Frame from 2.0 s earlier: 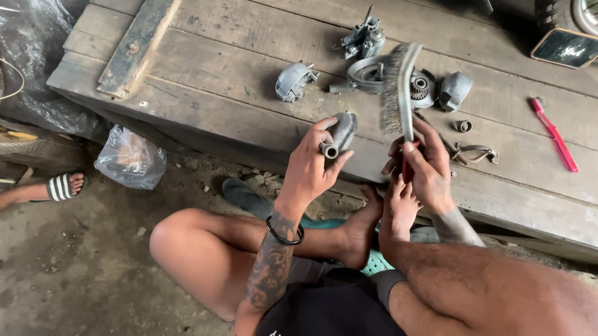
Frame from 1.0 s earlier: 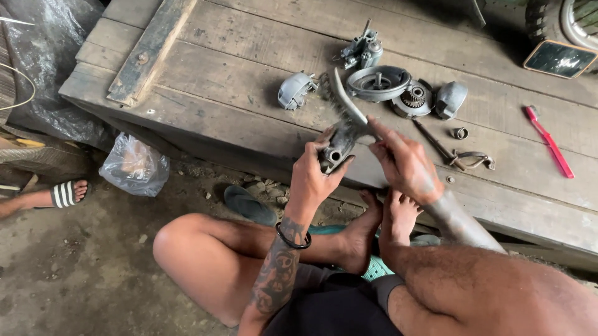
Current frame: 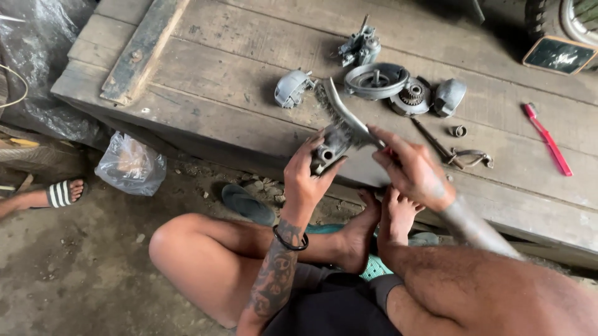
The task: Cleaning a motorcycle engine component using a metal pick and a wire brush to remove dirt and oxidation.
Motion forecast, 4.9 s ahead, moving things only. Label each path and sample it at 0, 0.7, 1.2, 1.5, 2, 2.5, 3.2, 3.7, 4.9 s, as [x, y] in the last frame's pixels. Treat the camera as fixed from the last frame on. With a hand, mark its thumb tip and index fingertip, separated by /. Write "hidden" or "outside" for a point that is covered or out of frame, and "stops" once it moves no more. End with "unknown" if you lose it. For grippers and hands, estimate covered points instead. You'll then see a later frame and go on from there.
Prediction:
grey cast metal engine housing with tube opening: [331, 148] [328, 148] [331, 152] [333, 151] [334, 150] [334, 146] [332, 152] [328, 156] [315, 177]
wire brush with red handle: [349, 119] [347, 114] [344, 120] [348, 115] [347, 116] [350, 109] [346, 116] [341, 125] [335, 145]
left hand: [347, 160]/[323, 139] [340, 161]/[320, 134] [346, 161]/[323, 136] [347, 163]/[324, 137] [348, 163]/[323, 137] [347, 164]/[322, 140] [346, 163]/[322, 139] [343, 169]/[319, 147] [329, 187]/[308, 169]
right hand: [375, 158]/[371, 129] [367, 150]/[365, 124] [365, 158]/[360, 132] [366, 155]/[362, 127] [369, 154]/[364, 127] [362, 169]/[356, 141] [369, 155]/[364, 127] [365, 161]/[360, 128] [352, 181]/[349, 148]

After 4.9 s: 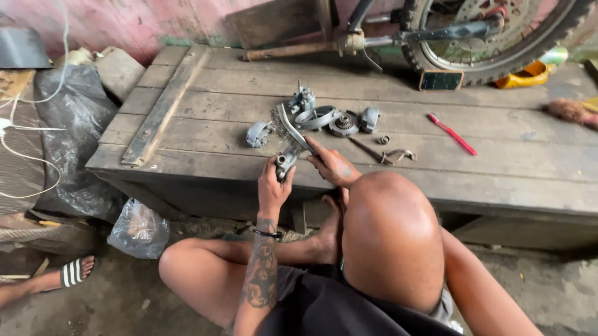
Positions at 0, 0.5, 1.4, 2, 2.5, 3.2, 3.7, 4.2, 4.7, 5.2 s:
grey cast metal engine housing with tube opening: [286, 161] [287, 159] [284, 146] [291, 154] stops
left hand: [296, 167]/[281, 157] [296, 165]/[283, 154] [294, 154]/[275, 140] [301, 161]/[284, 146] stops

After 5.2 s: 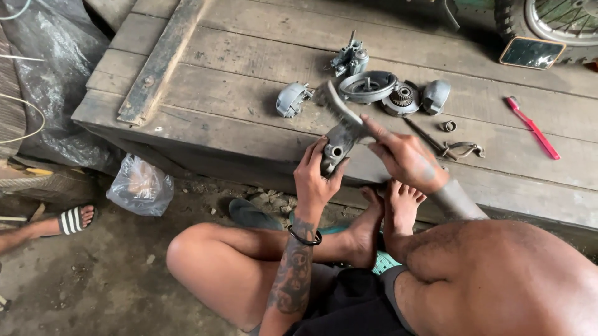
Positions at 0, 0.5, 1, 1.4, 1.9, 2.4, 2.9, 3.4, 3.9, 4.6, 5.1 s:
wire brush with red handle: [347, 113] [353, 114] [354, 116] [347, 127] [343, 126] [345, 127] [351, 123] [352, 115] [361, 110] [362, 120] [360, 126]
right hand: [374, 149]/[364, 118] [377, 151]/[365, 116] [378, 150]/[367, 118] [375, 163]/[364, 138] [371, 165]/[360, 145] [373, 165]/[362, 139] [375, 161]/[367, 128] [375, 156]/[368, 129] [380, 149]/[376, 118] [381, 157]/[377, 127] [385, 160]/[377, 130]

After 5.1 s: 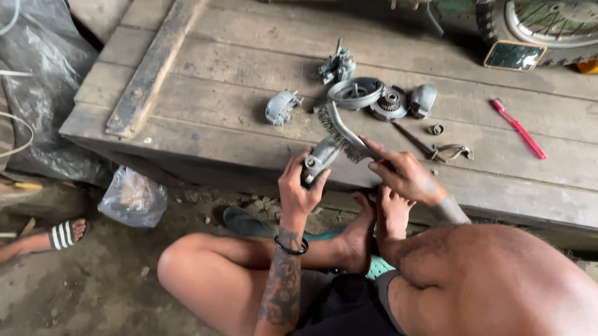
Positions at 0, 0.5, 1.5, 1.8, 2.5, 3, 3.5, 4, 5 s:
grey cast metal engine housing with tube opening: [320, 160] [325, 164] [331, 166] [333, 166] [334, 166] [334, 166] stops
left hand: [331, 169]/[313, 150] [335, 175]/[322, 152] [339, 180]/[329, 156] stops
right hand: [374, 168]/[364, 139] [376, 165]/[370, 140] [371, 164]/[367, 134] [366, 171]/[361, 142] [372, 162]/[369, 132] [370, 164]/[367, 135] [367, 170]/[362, 140] [366, 172]/[362, 141] [362, 177]/[358, 147]

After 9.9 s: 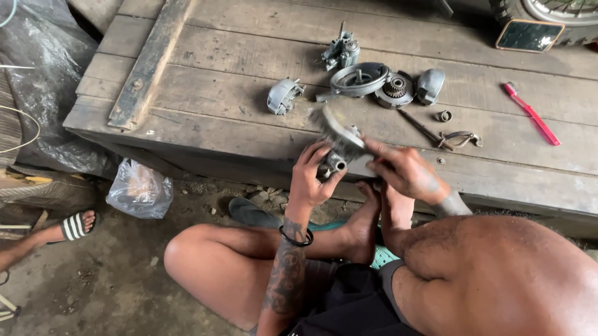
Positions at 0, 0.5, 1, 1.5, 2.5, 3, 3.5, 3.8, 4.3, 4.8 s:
wire brush with red handle: [347, 135] [347, 132] [345, 138] [345, 134] [347, 130] [348, 127] [347, 120] [355, 110] stops
right hand: [373, 167]/[362, 136] [372, 164]/[364, 135] [374, 169]/[363, 143] [364, 169]/[356, 138] [369, 164]/[360, 137] [366, 163]/[360, 134] [363, 154]/[360, 123] [368, 146]/[368, 114] stops

